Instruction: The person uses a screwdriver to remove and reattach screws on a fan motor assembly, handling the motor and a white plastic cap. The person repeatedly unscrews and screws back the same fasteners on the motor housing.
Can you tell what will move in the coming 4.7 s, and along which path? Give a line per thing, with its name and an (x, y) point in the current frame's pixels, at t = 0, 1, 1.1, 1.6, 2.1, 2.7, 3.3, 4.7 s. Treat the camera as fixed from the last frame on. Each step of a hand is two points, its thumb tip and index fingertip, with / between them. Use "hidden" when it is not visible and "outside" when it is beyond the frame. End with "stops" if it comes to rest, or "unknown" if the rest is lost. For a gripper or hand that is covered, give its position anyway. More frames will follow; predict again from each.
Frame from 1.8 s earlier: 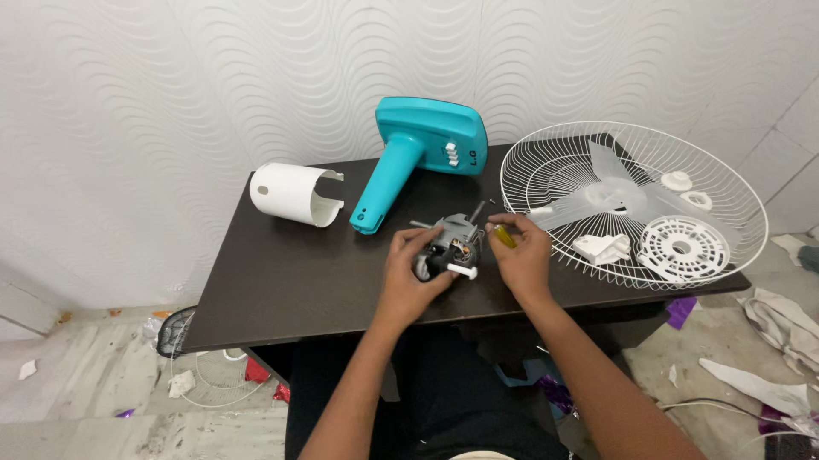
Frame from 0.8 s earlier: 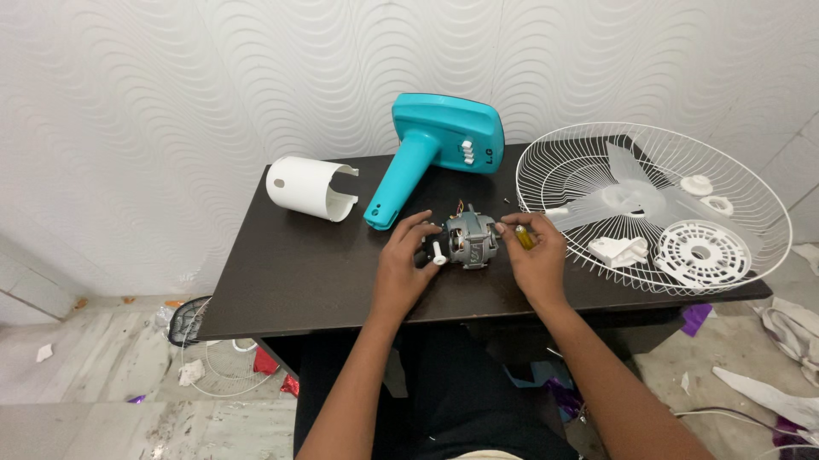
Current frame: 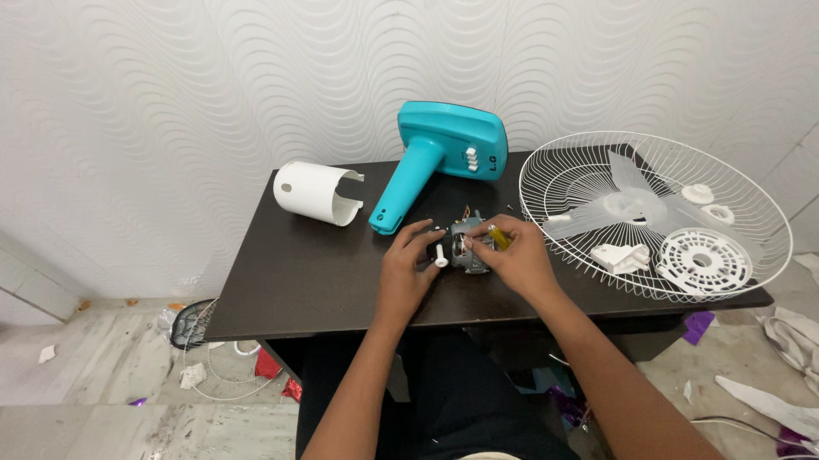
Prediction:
yellow-handled screwdriver: (499, 236) (479, 245) (479, 245) (471, 238) (478, 226) (481, 250) (480, 250) (474, 249)
right hand: (467, 242)/(470, 236) (456, 252)/(461, 239) (455, 251)/(463, 240) (452, 247)/(458, 233) (456, 238)/(465, 221) (490, 263)/(487, 247) (484, 260)/(482, 245) (477, 261)/(489, 247)

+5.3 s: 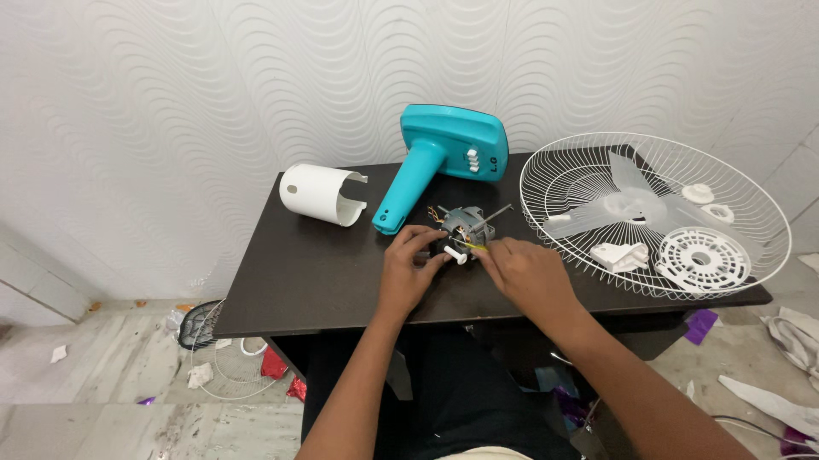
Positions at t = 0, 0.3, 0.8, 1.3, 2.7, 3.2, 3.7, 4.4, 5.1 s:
yellow-handled screwdriver: (475, 248) (472, 247) (473, 247) (474, 245) (465, 242) (453, 248) (438, 253) (424, 250) (426, 251)
left hand: (450, 257)/(446, 232) (449, 257)/(445, 232) (450, 259)/(446, 232) (451, 259)/(446, 233) (458, 249)/(481, 249) (445, 247)/(472, 240) (433, 265)/(443, 267) (428, 250)/(421, 264) (432, 250)/(423, 266)
right hand: (476, 255)/(493, 251) (479, 262)/(487, 247) (480, 261)/(485, 244) (476, 255)/(494, 249) (481, 262)/(480, 237) (457, 263)/(476, 258) (455, 258)/(462, 210) stops

